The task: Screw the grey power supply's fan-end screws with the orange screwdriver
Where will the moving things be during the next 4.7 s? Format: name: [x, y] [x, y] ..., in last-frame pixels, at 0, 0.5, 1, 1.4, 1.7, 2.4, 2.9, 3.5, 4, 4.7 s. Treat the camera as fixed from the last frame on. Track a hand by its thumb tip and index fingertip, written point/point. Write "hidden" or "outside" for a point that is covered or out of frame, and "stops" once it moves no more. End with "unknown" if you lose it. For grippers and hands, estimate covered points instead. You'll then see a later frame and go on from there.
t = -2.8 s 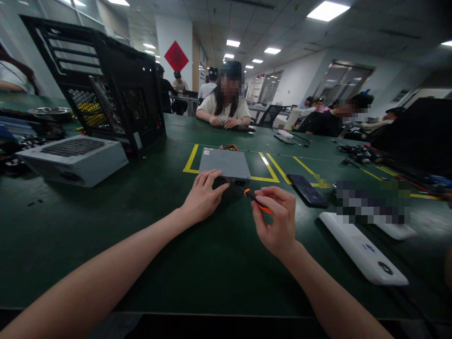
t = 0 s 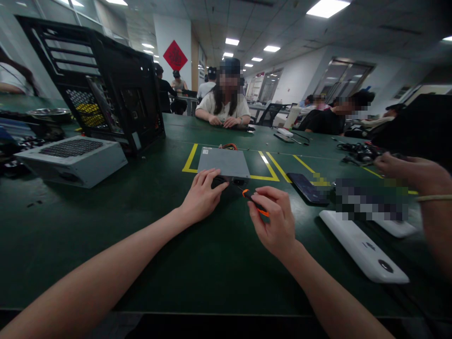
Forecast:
right hand: [252, 206]/[251, 196] [253, 206]/[253, 193] [251, 207]/[250, 197] [254, 204]/[256, 194] [253, 206]/[254, 195] [252, 204]/[254, 191] stops

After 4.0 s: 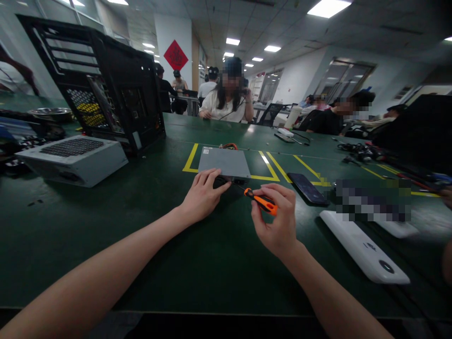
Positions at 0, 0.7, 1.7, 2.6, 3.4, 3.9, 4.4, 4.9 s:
orange and black screwdriver: [254, 196] [254, 196] [254, 196] [266, 209] [260, 202] [261, 203] [260, 205] [258, 208]
left hand: [218, 193]/[231, 183] [218, 193]/[231, 183] [218, 193]/[231, 182] [217, 196]/[228, 187] [223, 209]/[223, 209] [221, 206]/[226, 200] [225, 208]/[230, 201] [225, 209]/[232, 202]
right hand: [255, 204]/[260, 188] [255, 204]/[257, 189] [252, 205]/[257, 189] [266, 201]/[270, 189] [261, 198]/[267, 180] [263, 197]/[265, 186] [263, 200]/[266, 189] [257, 205]/[262, 192]

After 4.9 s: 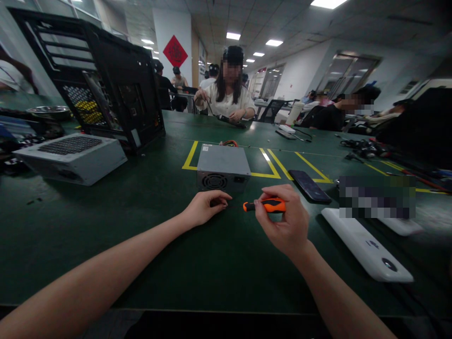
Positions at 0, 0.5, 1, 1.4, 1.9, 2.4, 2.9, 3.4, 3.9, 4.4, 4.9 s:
orange and black screwdriver: [258, 206] [263, 206] [258, 205] [262, 205] [256, 207] [249, 207] [243, 213] [233, 223] [264, 206] [262, 204] [261, 203]
left hand: [225, 207]/[232, 199] [227, 208]/[233, 200] [227, 209]/[234, 201] [225, 208]/[233, 201] [224, 207]/[231, 201] [222, 206]/[222, 204] [221, 207]/[221, 205] [221, 204]/[220, 202] [222, 200]/[223, 195] stops
right hand: [257, 202]/[263, 189] [263, 202]/[273, 188] [256, 204]/[273, 182] [262, 202]/[273, 184] [256, 204]/[262, 187] [246, 210]/[253, 193] [238, 218]/[239, 204] [232, 231]/[228, 229] [260, 212]/[258, 214] [257, 210]/[254, 210] [256, 210]/[253, 209]

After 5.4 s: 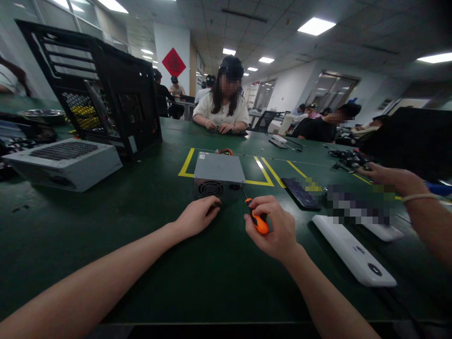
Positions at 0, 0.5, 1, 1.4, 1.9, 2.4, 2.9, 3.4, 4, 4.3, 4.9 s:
orange and black screwdriver: [254, 211] [257, 210] [259, 211] [259, 209] [263, 197] stops
left hand: [218, 210]/[222, 206] [218, 208]/[222, 204] [217, 208]/[222, 204] [216, 205]/[223, 201] [211, 204]/[220, 195] stops
right hand: [247, 218]/[253, 214] [248, 216]/[253, 215] [252, 215]/[253, 218] [253, 212]/[254, 214] [265, 205]/[262, 195] [262, 205]/[262, 196] [257, 206]/[260, 193] [257, 206]/[256, 198] [258, 204]/[259, 196] stops

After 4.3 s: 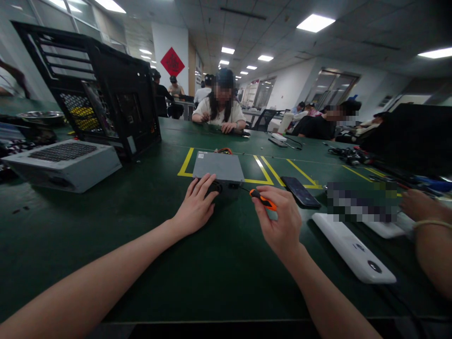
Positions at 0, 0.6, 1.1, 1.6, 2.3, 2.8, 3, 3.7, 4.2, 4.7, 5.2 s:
orange and black screwdriver: [258, 196] [259, 197] [260, 197] [258, 200] [257, 206] [261, 204] [261, 201] stops
right hand: [256, 203]/[259, 193] [258, 203]/[259, 194] [259, 203]/[261, 193] [254, 205]/[255, 199] [256, 207]/[253, 200] [260, 202]/[267, 194] [259, 201]/[271, 191] [259, 201]/[262, 194] stops

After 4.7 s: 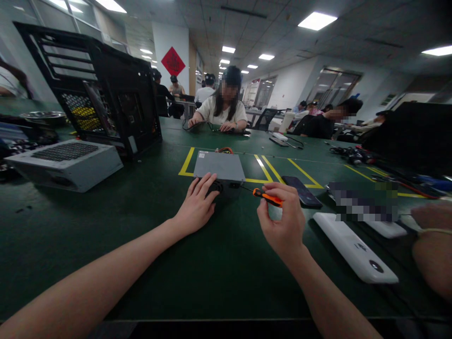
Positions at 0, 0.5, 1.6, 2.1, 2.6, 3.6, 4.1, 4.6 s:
orange and black screwdriver: [263, 195] [263, 197] [254, 212] [251, 214] [250, 212] [255, 197] stops
left hand: [213, 204]/[220, 194] [212, 203]/[220, 194] [214, 191]/[224, 177] [209, 188]/[222, 178] [208, 188]/[217, 176] [208, 193]/[218, 176] stops
right hand: [264, 200]/[265, 192] [262, 200]/[265, 194] [250, 212]/[248, 223] [244, 217]/[247, 225] [242, 217]/[243, 215] [255, 207]/[256, 195] stops

